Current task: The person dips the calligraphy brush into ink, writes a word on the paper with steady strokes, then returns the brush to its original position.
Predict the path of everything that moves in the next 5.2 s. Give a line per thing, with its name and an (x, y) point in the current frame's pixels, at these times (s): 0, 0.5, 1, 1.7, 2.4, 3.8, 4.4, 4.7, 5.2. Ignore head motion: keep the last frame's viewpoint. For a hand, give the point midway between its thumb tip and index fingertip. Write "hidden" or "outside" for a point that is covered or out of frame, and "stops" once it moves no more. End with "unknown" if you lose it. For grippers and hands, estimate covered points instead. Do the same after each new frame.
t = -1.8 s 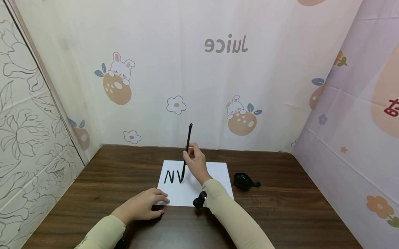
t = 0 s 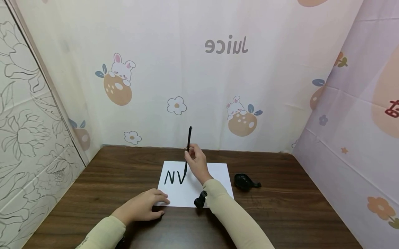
black calligraphy brush: (188, 151) (189, 150) (189, 149) (192, 148) (196, 147) (193, 151) stops
right hand: (191, 150) (192, 149) (192, 148) (196, 146) (199, 147) (197, 150) stops

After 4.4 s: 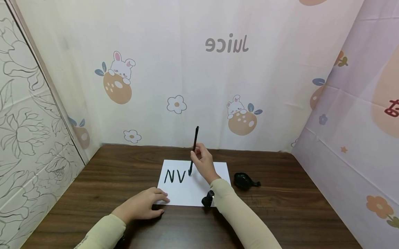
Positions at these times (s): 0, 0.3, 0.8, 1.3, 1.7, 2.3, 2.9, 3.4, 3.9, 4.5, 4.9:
right hand: (197, 150) (197, 151) (196, 151) (195, 153) (196, 153) (200, 148) (204, 146) (202, 147) (201, 149) stops

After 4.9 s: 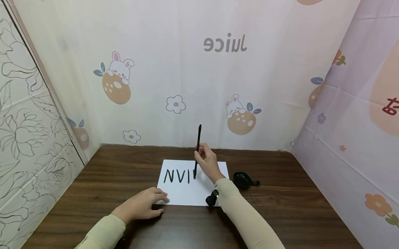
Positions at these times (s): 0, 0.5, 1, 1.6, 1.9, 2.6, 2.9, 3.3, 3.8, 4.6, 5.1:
black calligraphy brush: (198, 151) (197, 153) (197, 154) (201, 149) (202, 147) (205, 146) (205, 147) (205, 147) (206, 147) (205, 148) (204, 150)
right hand: (201, 150) (201, 151) (200, 152) (205, 147) (207, 145) (209, 146) (209, 146) (209, 146) stops

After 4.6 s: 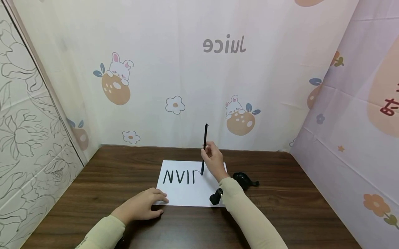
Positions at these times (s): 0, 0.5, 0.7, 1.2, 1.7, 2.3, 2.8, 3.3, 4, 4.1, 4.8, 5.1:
black calligraphy brush: (204, 149) (203, 151) (203, 151) (202, 153) (201, 154) (201, 153) (203, 151) (208, 147) (217, 147) stops
right hand: (208, 148) (207, 149) (206, 150) (205, 151) (204, 151) (204, 151) (206, 149) (212, 145) (222, 146) (222, 146) (220, 147) (220, 148)

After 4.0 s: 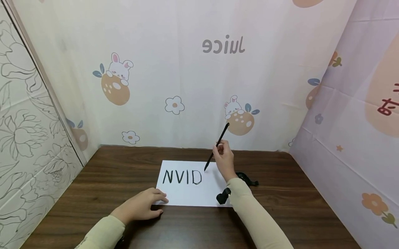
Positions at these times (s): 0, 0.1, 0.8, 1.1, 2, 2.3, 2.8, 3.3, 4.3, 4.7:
black calligraphy brush: (216, 147) (216, 147) (215, 149) (215, 149) (214, 151) (214, 153) (214, 154) (213, 156) (215, 151) (219, 148)
right hand: (221, 146) (221, 145) (220, 147) (219, 148) (218, 151) (218, 152) (218, 153) (217, 154) (219, 150) (223, 147)

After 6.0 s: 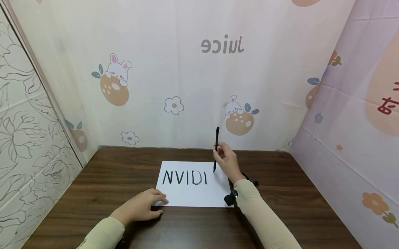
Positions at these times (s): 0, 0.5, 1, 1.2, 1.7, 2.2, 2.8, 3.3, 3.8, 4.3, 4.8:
black calligraphy brush: (216, 149) (216, 151) (217, 152) (217, 153) (217, 154) (216, 156) (219, 152) (225, 150) stops
right hand: (220, 149) (220, 151) (221, 152) (221, 152) (221, 153) (219, 155) (223, 150) (230, 148) (233, 148) stops

